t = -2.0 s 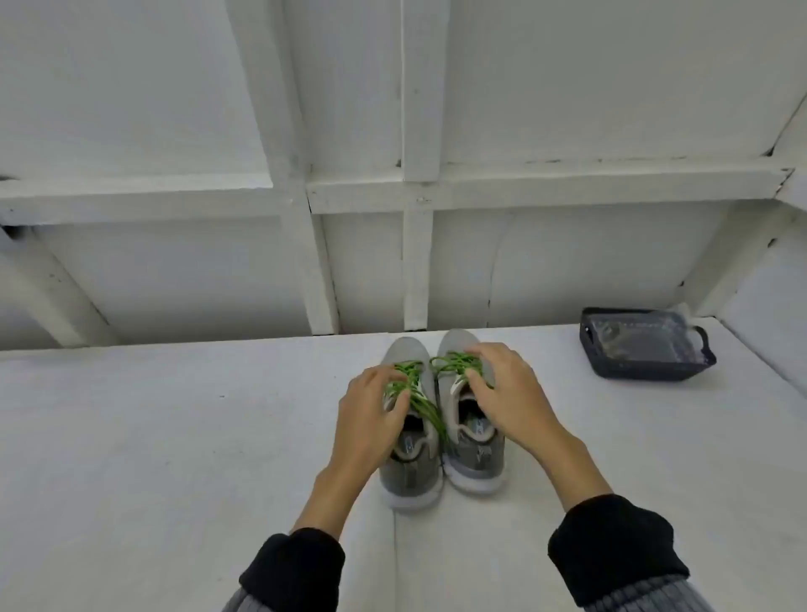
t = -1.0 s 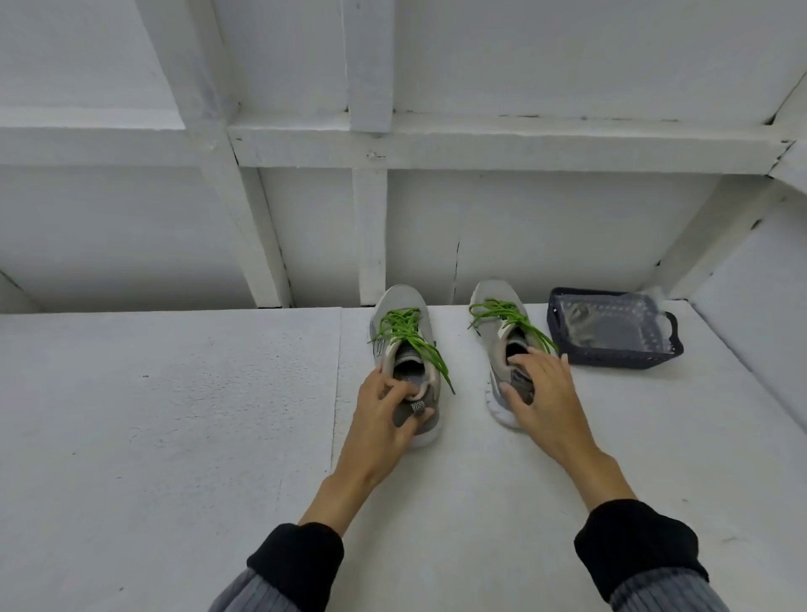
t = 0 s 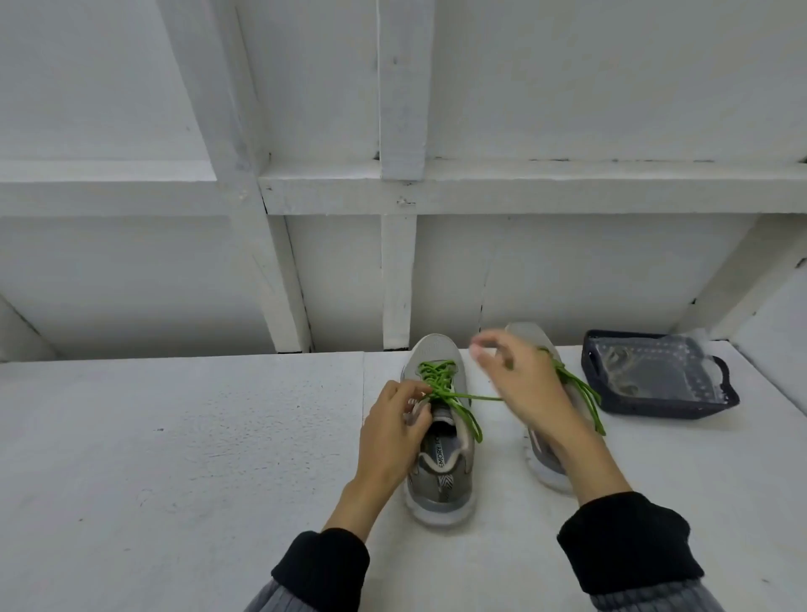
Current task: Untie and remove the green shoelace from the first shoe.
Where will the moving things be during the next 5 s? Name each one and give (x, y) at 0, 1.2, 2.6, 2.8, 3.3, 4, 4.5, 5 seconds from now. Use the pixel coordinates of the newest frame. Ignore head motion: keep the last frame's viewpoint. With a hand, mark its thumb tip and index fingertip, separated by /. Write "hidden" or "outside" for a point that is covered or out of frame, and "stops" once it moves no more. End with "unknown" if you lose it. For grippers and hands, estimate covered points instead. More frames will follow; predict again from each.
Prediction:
grey sneaker: (439, 432) (435, 434) (420, 448) stops
green shoelace: (443, 386) (423, 379) (410, 391) (418, 392) (411, 391) (416, 393) stops
left hand: (430, 403)/(435, 391) (274, 372)/(288, 377) (394, 417)/(394, 416) (394, 419)/(394, 416) (395, 423)/(394, 416) (393, 423)/(393, 416) (393, 422)/(393, 417) (398, 417)/(396, 414)
right hand: (472, 341)/(467, 339) (460, 400)/(457, 402) (414, 407)/(412, 409) (468, 388)/(466, 386) (425, 394)/(421, 408) (421, 418)/(427, 419) (504, 373)/(495, 377) (444, 404)/(448, 408)

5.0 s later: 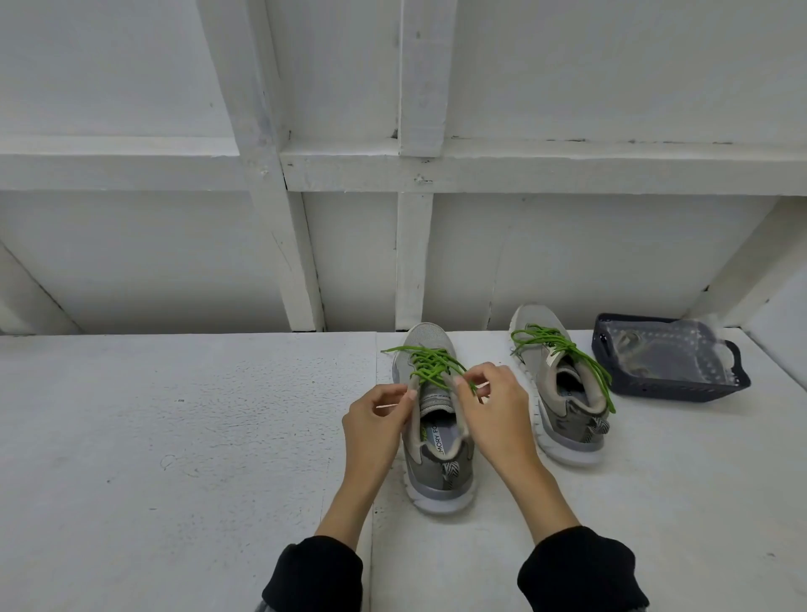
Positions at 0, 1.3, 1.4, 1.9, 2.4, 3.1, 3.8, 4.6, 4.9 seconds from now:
green shoelace: (434, 365) (434, 358) (436, 361) (439, 363) (426, 369) (430, 365) (419, 362) (407, 366) (417, 366)
left hand: (412, 389)/(410, 387) (442, 371)/(444, 378) (425, 361)/(429, 368) (444, 387)/(439, 386) (356, 359)/(359, 370) (423, 376)/(420, 378) (399, 376)/(401, 377) (390, 387)/(391, 383) (391, 389)/(392, 383)
right hand: (457, 377)/(461, 382) (468, 386)/(467, 404) (468, 387)/(467, 405) (467, 387)/(471, 390) (468, 389)/(467, 378) (455, 376)/(456, 380) (416, 379)/(409, 366) (411, 375)/(407, 380) (450, 336)/(445, 343)

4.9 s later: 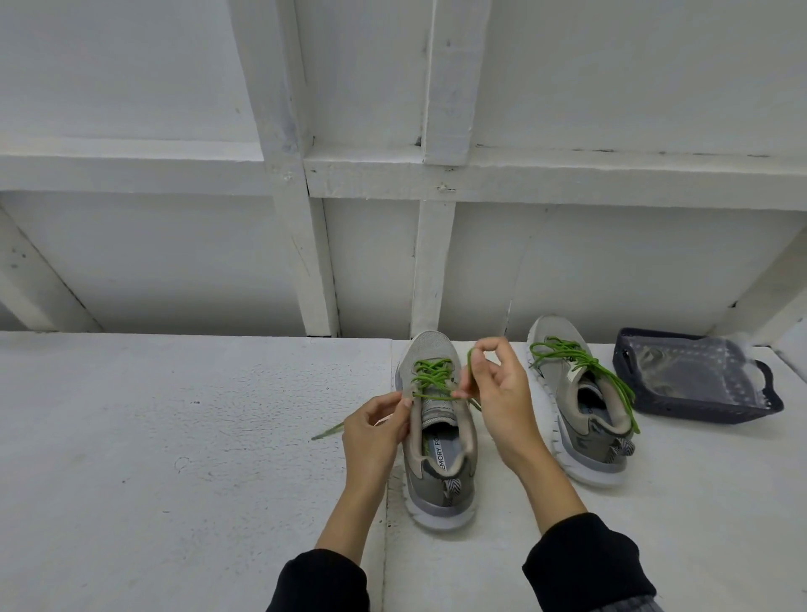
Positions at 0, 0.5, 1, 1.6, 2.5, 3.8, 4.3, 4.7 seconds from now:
left hand: (408, 399)/(409, 393) (406, 400)/(407, 393) (408, 399)/(407, 393) (429, 387)/(431, 368) (447, 384)/(449, 388) (357, 357)/(363, 365) (396, 399)/(403, 378) (421, 381)/(419, 386)
right hand: (471, 349)/(466, 355) (443, 376)/(442, 386) (495, 370)/(494, 384) (465, 393)/(465, 409) (471, 394)/(466, 411) (470, 396)/(469, 413) (466, 396)/(466, 410) (458, 380)/(464, 396)

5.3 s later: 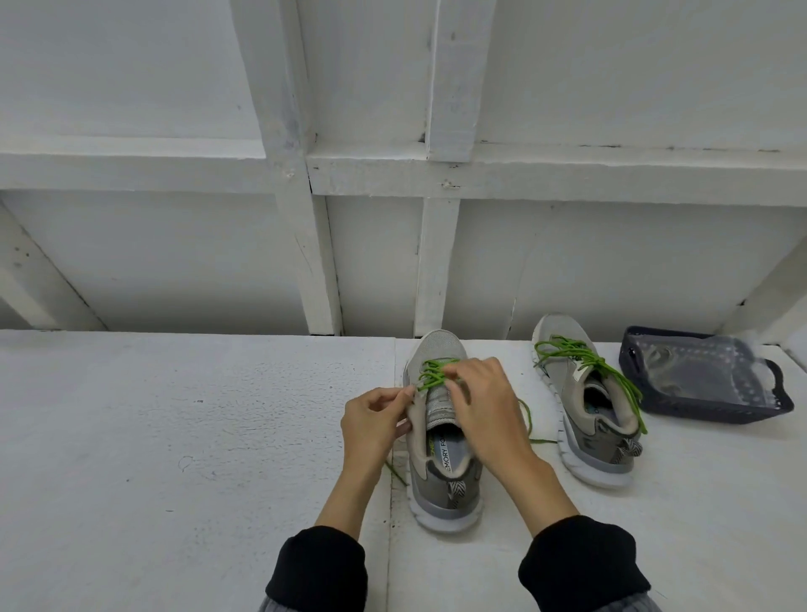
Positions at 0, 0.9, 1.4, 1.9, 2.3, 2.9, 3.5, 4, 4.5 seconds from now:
green shoelace: (435, 374) (421, 374) (430, 375) (445, 378) (441, 378) (441, 377) (453, 377) stops
left hand: (412, 388)/(411, 394) (407, 393)/(411, 395) (411, 393)/(414, 393) (410, 393)/(413, 394) (411, 393)/(414, 392) (410, 393)/(414, 393) (408, 392)/(412, 393) (454, 389)/(457, 373) (461, 386)/(454, 385)
right hand: (448, 377)/(442, 366) (430, 380)/(425, 385) (433, 380)/(439, 380) (498, 352)/(489, 367) (441, 379)/(443, 381) (441, 390)/(444, 393) (507, 397)/(507, 400) (481, 390)/(476, 412) (480, 391)/(478, 416)

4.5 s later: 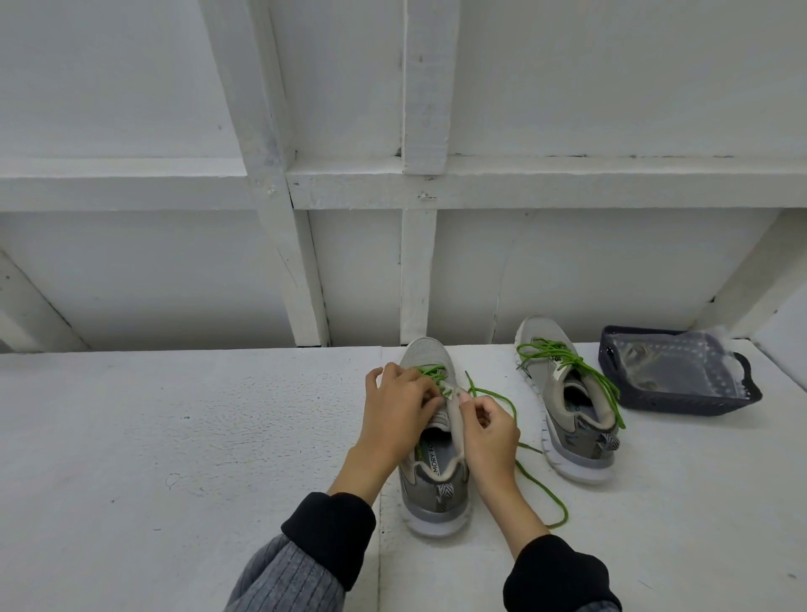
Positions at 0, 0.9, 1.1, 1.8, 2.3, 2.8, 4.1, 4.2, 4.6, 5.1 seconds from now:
green shoelace: (438, 377) (441, 376) (429, 381) (429, 378) (423, 379) (426, 377) (428, 383) stops
left hand: (445, 390)/(438, 390) (427, 368)/(432, 379) (404, 351)/(411, 363) (393, 354)/(401, 367) (364, 380)/(369, 389) (420, 383)/(418, 383) (396, 404)/(400, 407) stops
right hand: (463, 394)/(462, 418) (464, 394)/(462, 416) (464, 393)/(463, 417) (462, 393)/(461, 416) (463, 394)/(462, 417) (447, 384)/(450, 396) (463, 373)/(449, 364) (441, 375)/(423, 359) (431, 364)/(427, 374) (418, 389)/(420, 384)

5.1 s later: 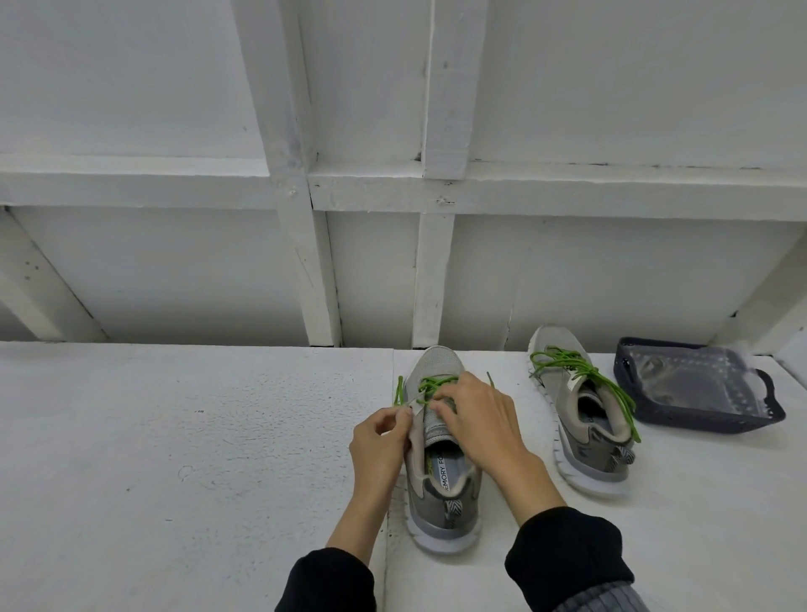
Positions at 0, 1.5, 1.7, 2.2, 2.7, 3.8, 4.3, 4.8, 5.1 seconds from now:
green shoelace: (434, 387) (424, 389) (435, 386) (465, 390) (468, 398) (441, 388) (453, 387) (439, 389) (450, 388)
left hand: (407, 409)/(413, 410) (409, 406)/(416, 409) (409, 407)/(415, 411) (408, 407)/(414, 409) (415, 401)/(420, 408) (400, 386)/(400, 382) (450, 383)/(455, 393) (402, 361)/(412, 370) (446, 387)/(445, 390)
right hand: (430, 393)/(432, 388) (424, 386)/(426, 383) (443, 372)/(443, 382) (527, 369)/(521, 377) (525, 426)/(530, 430) (483, 403)/(475, 419) stops

